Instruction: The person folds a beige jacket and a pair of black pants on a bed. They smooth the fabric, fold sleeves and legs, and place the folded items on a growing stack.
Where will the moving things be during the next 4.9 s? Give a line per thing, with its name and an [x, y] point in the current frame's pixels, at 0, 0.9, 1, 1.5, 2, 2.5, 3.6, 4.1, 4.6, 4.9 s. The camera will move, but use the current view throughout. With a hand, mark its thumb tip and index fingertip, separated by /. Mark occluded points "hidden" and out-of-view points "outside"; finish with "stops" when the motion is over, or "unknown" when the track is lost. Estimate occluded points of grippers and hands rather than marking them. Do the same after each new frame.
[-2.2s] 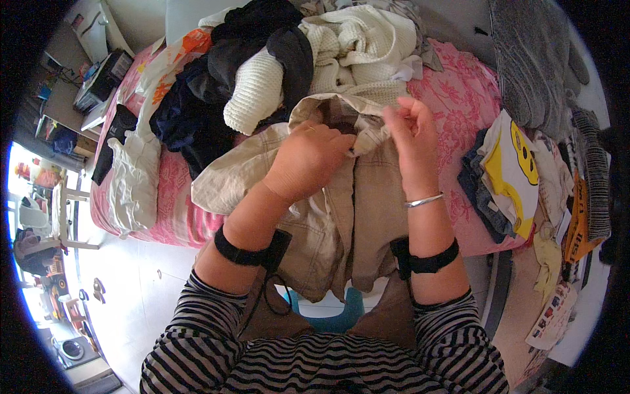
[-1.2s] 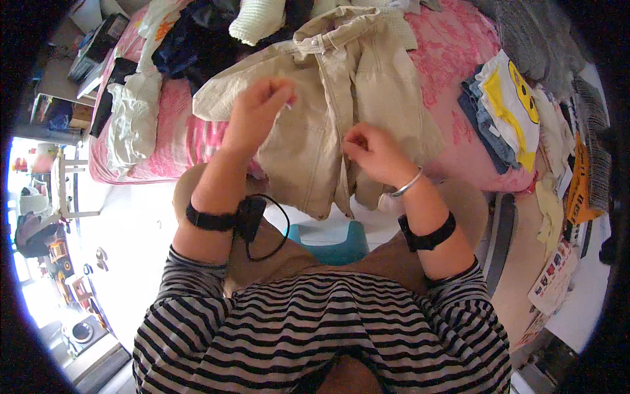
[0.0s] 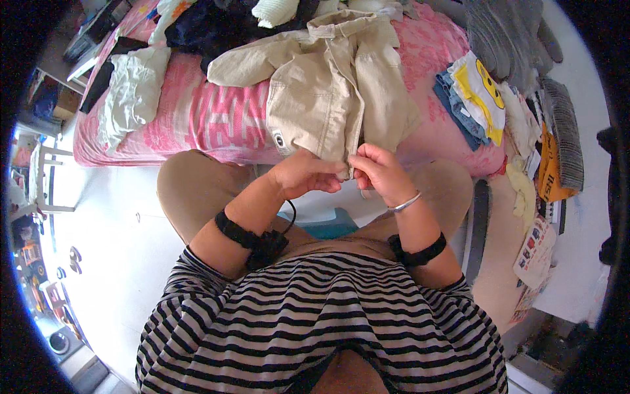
beige jacket: [335, 89] [317, 92] [319, 92] [319, 95] [316, 95] [310, 90] [311, 88] [317, 88] stops
left hand: [340, 167]/[343, 167] [347, 161]/[345, 166] [346, 161]/[342, 164] [349, 164]/[342, 169] [347, 160]/[347, 170] [348, 150]/[346, 157] [347, 150]/[342, 155] [344, 161]/[342, 160] [342, 171]/[338, 170] [340, 160]/[339, 163]
right hand: [351, 157]/[355, 166] [359, 140]/[362, 148] [357, 141]/[360, 149] [356, 140]/[358, 147] [363, 135]/[362, 140] [354, 144]/[353, 134] [351, 144]/[352, 139] [350, 149]/[356, 149] [341, 158]/[351, 153] [338, 151]/[344, 148]

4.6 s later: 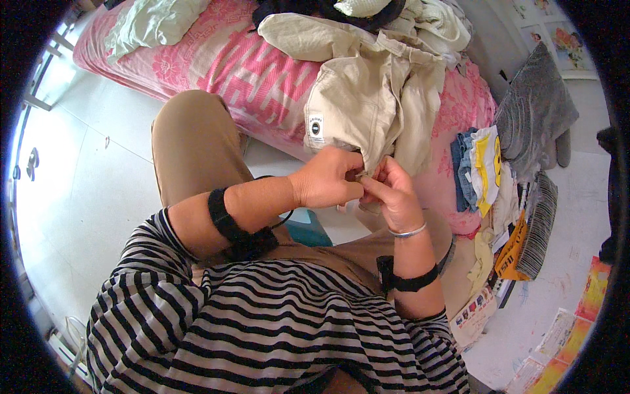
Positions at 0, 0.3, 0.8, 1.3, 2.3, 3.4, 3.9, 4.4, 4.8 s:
beige jacket: [372, 98] [373, 98] [377, 101] [375, 101] [422, 120] [352, 193] [487, 175] [422, 118] [378, 114]
left hand: [358, 189]/[352, 186] [360, 178]/[355, 180] [366, 172]/[349, 176] [356, 164]/[345, 171] [328, 163]/[312, 167] [367, 294]/[383, 292] [413, 81]/[437, 64] outside [327, 80]/[318, 76]
right hand: [363, 177]/[372, 176] [361, 168]/[368, 168] [370, 166]/[367, 168] [365, 164]/[366, 159] [519, 186]/[499, 154] [345, 142]/[331, 145] [554, 229]/[556, 209] [530, 138]/[516, 119] [426, 161]/[423, 163]

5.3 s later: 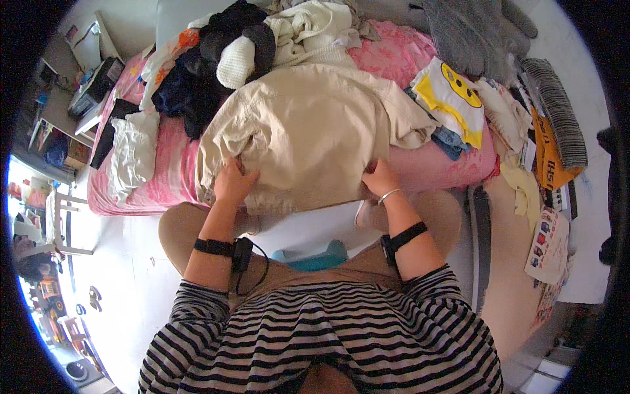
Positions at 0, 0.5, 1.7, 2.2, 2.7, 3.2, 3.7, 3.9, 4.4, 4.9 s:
beige jacket: [310, 138] [306, 138] [302, 140] [304, 138] [294, 143] [283, 146] stops
left hand: [258, 173]/[237, 169] [249, 177]/[240, 179] [217, 160]/[215, 160] [293, 136]/[292, 115] [231, 138]/[220, 122] [200, 173]/[192, 169] [142, 130]/[137, 128] [123, 115]/[117, 108] [227, 169]/[228, 176] [176, 159]/[188, 160]
right hand: [364, 171]/[373, 164] [367, 170]/[373, 169] [401, 142]/[403, 148] [323, 134]/[323, 116] [348, 134]/[354, 112] [347, 149]/[353, 129] stops

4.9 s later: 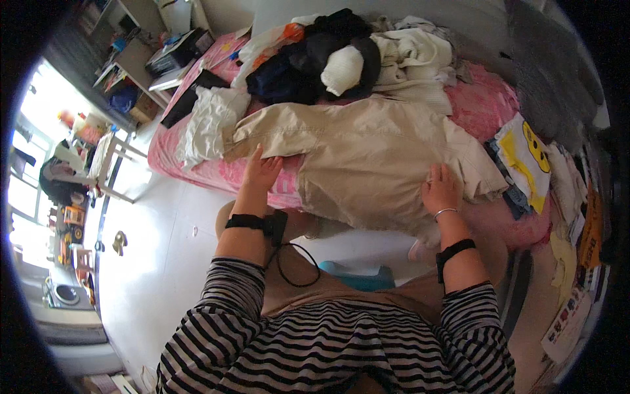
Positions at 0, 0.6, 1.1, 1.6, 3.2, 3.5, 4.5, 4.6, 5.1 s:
beige jacket: [370, 163] [393, 159] [385, 164] [410, 167] [399, 168] [404, 172] [408, 169] stops
left hand: [258, 144]/[269, 149] [375, 145]/[376, 123] [320, 199]/[309, 189] [358, 215]/[354, 201] [358, 224]/[357, 216] [350, 237]/[355, 224] [349, 205]/[340, 200] [341, 189]/[333, 189] [371, 119]/[371, 111]
right hand: [425, 184]/[435, 165] [425, 184]/[434, 168] [432, 145]/[432, 155] [480, 105]/[476, 109] [357, 102]/[367, 107] [369, 98]/[376, 98] [383, 202]/[384, 205] [419, 178]/[419, 178] [472, 138]/[470, 146]

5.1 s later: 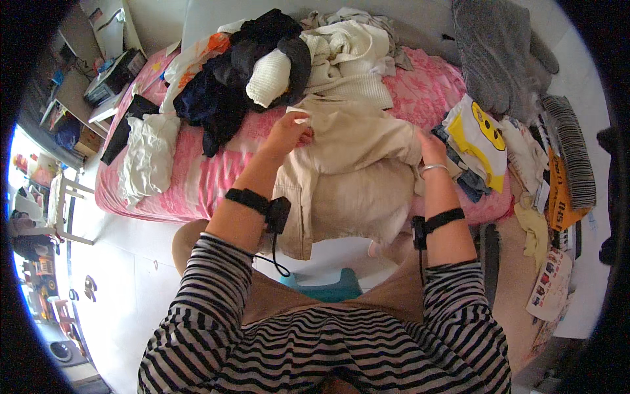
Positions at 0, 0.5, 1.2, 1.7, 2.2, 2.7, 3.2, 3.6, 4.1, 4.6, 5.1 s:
beige jacket: [349, 169] [353, 171] [348, 172] [350, 170] [351, 172] [350, 174] [345, 166] [351, 168] [364, 170] [367, 172] [377, 177]
left hand: [305, 125]/[305, 116] [309, 120]/[311, 124] [301, 121]/[297, 112] [306, 118]/[302, 109] [329, 153]/[325, 129] [335, 161]/[326, 139] [379, 185]/[375, 169] [407, 182]/[410, 166] [418, 168]/[419, 152] [390, 145]/[384, 148] [396, 139]/[399, 135]
right hand: [417, 128]/[417, 136] [310, 263]/[311, 256] [334, 206]/[335, 215] [346, 208]/[346, 216] [428, 184]/[427, 189] [448, 175]/[446, 178] [435, 177]/[434, 173] [432, 165]/[435, 158] [421, 165]/[421, 161] [413, 163]/[416, 164] [407, 168]/[409, 165]

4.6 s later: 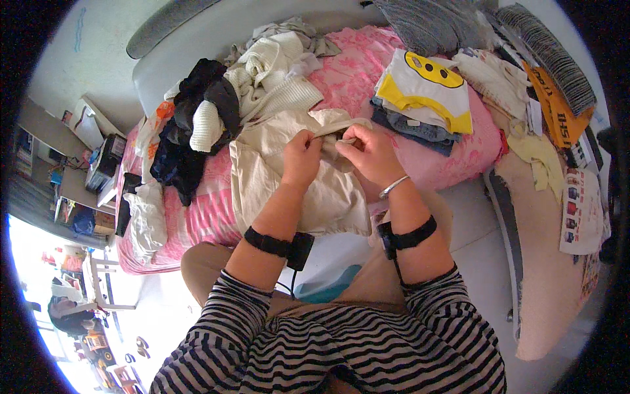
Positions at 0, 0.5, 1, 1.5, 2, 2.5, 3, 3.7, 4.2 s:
left hand: [320, 138]/[319, 142] [306, 133]/[309, 127] [319, 157]/[326, 155] [310, 148]/[311, 144] [302, 187]/[305, 181] [317, 171]/[312, 185] [289, 162]/[295, 166] [246, 166]/[248, 161] [274, 149]/[259, 126]
right hand: [337, 147]/[345, 146] [326, 155]/[331, 151] [315, 164]/[320, 161] [332, 147]/[333, 147] [326, 151]/[329, 154] [334, 138]/[326, 139] [341, 132]/[332, 137] [350, 143]/[344, 150] [355, 155]/[357, 155]

